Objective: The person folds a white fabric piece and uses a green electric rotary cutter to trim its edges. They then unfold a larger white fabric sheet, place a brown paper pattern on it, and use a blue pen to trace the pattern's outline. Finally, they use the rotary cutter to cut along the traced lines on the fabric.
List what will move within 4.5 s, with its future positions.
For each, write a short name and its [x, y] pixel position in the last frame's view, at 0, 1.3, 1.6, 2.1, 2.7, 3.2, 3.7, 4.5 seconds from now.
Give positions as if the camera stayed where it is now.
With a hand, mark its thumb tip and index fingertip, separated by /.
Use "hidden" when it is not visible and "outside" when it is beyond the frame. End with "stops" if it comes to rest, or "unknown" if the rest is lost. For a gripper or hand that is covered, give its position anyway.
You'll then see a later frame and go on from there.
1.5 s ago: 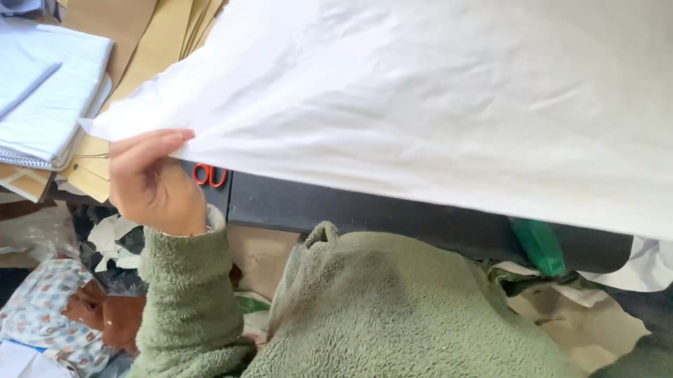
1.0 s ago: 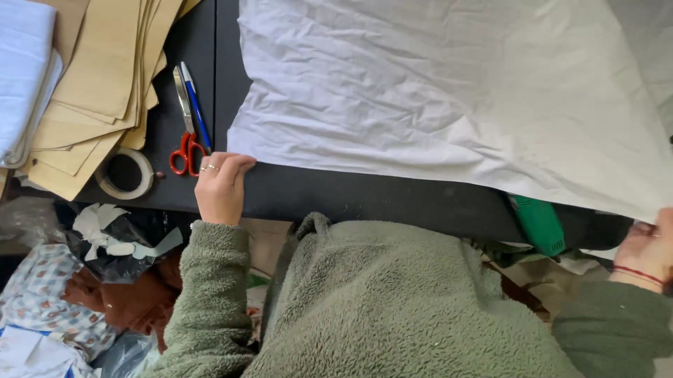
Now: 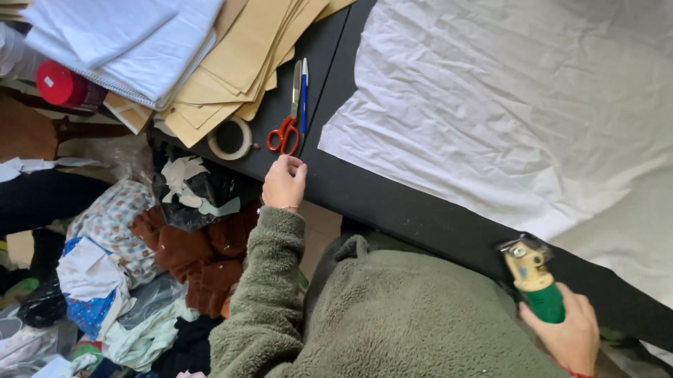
green electric rotary cutter: [536, 286] [331, 147] [332, 152] [245, 119] stops
blue pen with white cap: [304, 97] [321, 106] [283, 95] [383, 154] [475, 139] [480, 133] [477, 125] [496, 172]
large brown paper sleeve pattern: [231, 13] [231, 13] [231, 13] [231, 13] outside outside outside [546, 63]
left hand: [304, 166]/[298, 166] [308, 124]/[296, 121] [284, 109]/[282, 111] [307, 124]/[299, 113] [284, 35]/[277, 13] [269, 21]/[265, 17] outside [458, 93]/[456, 86]
right hand: [527, 304]/[560, 285] [325, 172]/[360, 149] [321, 180]/[358, 151] [364, 140]/[346, 146] [466, 126]/[447, 140] [464, 125]/[444, 139] [462, 117]/[442, 130] [512, 140]/[524, 126]

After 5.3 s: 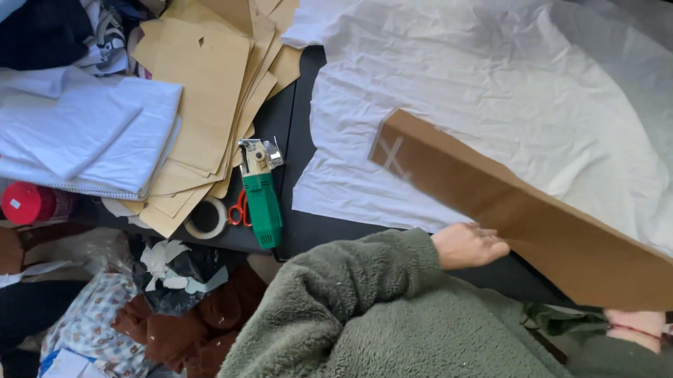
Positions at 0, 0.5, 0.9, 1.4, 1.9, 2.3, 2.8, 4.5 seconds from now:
large white fabric sheet: [494, 94] [494, 94] [494, 94] [530, 81] [503, 87] [507, 89] [508, 71] [469, 85]
blue pen with white cap: hidden hidden hidden [667, 288] outside outside [601, 238] hidden
large brown paper sleeve pattern: [520, 215] [517, 219] [488, 181] [448, 167] stops
left hand: [490, 250]/[494, 244] [369, 134]/[367, 146] [344, 147]/[328, 127] [299, 207]/[288, 191] [296, 225]/[280, 231] [301, 237]/[286, 239] [295, 244]/[282, 244] [286, 246]/[273, 253]

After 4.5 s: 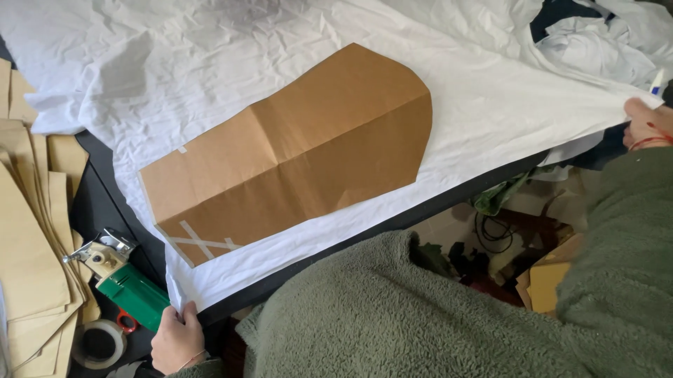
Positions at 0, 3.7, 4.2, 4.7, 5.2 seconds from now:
large white fabric sheet: [273, 58] [210, 179] stops
blue pen with white cap: hidden [475, 128] [433, 125] [388, 122] [350, 155]
large brown paper sleeve pattern: [286, 160] [210, 241] [159, 172] [94, 84] [94, 84]
stack of tan paper patterns: [32, 236] [32, 236] [32, 236] outside outside
left hand: [192, 304]/[182, 319] [136, 257]/[112, 246] [9, 224]/outside [77, 214]/[35, 199] [69, 238]/outside

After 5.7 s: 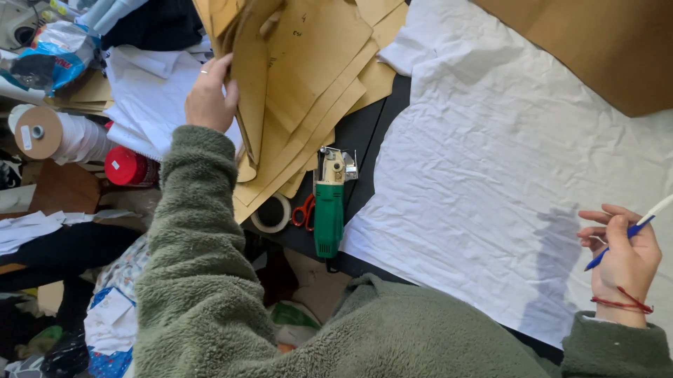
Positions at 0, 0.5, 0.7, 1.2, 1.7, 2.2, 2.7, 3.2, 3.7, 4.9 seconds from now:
blue pen with white cap: [629, 233] [626, 228] [625, 232] [612, 229] [614, 227] [601, 228] [609, 222] [604, 220] [607, 221] [625, 233]
stack of tan paper patterns: [263, 84] [251, 86] [250, 83] [298, 59] [284, 59] [296, 49] [242, 66] [234, 62] [240, 65] [357, 48]
left hand: [231, 82]/[228, 55] [213, 75]/[204, 50] [213, 74]/[203, 48] [309, 108]/[307, 91] [243, 70]/[251, 63] [319, 117]/[290, 82] [217, 62]/[210, 56] [222, 67]/[208, 61] [230, 72]/[218, 40] [203, 28]/[203, 27]
right hand: [620, 216]/[606, 212] [617, 213]/[604, 210] [614, 215]/[602, 211] [600, 212]/[588, 206] [605, 212]/[593, 205] [592, 211]/[580, 204] [598, 207]/[586, 201] [595, 205]/[583, 197] [597, 206]/[585, 198] [612, 219]/[598, 211]

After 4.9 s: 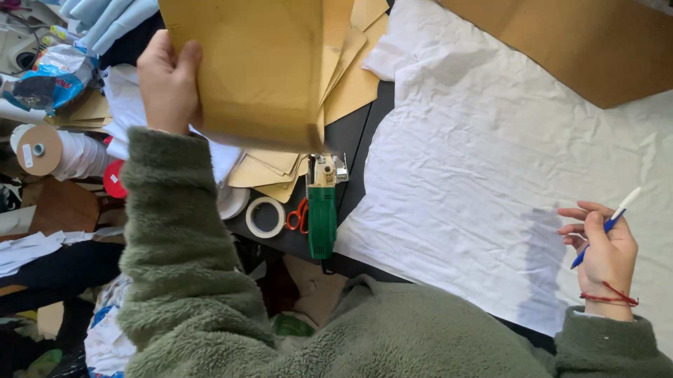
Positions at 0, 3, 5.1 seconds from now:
large white fabric sheet: [494, 168] [549, 142] [572, 98]
blue pen with white cap: [607, 227] outside hidden
tan bodice pattern with notch: [252, 68] [282, 80] [282, 80]
tan bodice pattern marked 6: [263, 89] [293, 87] [293, 87]
left hand: [188, 43]/[188, 42] [363, 159]/[359, 156] [356, 204]/[352, 192]
right hand: [593, 213]/[580, 206] outside unknown

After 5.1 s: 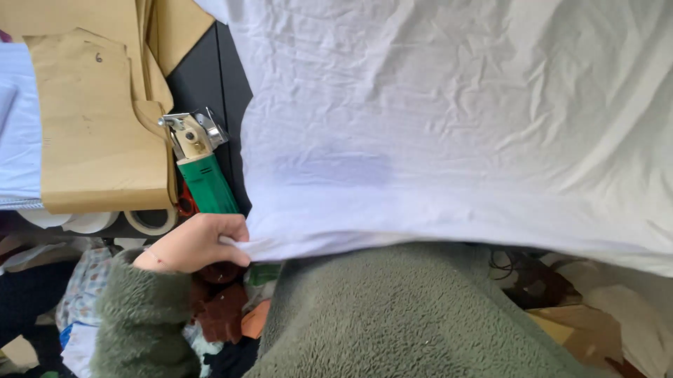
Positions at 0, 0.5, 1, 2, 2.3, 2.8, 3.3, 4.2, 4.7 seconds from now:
large white fabric sheet: [463, 126] [450, 115] [464, 135] [416, 121] stops
blue pen with white cap: hidden hidden hidden [436, 197] [437, 197] [443, 195] [493, 193] [485, 225] [480, 212]
tan bodice pattern with notch: [100, 126] [100, 126] [100, 126] [100, 126] [108, 127] outside [376, 166] [394, 158] [370, 162]
left hand: [246, 259]/[243, 242] [254, 126]/[241, 118] [304, 131]/[317, 120] [113, 147]/[86, 142] [107, 148]/[87, 143] outside [390, 216]/[395, 210] [366, 207]/[381, 197] [375, 204]/[385, 184]

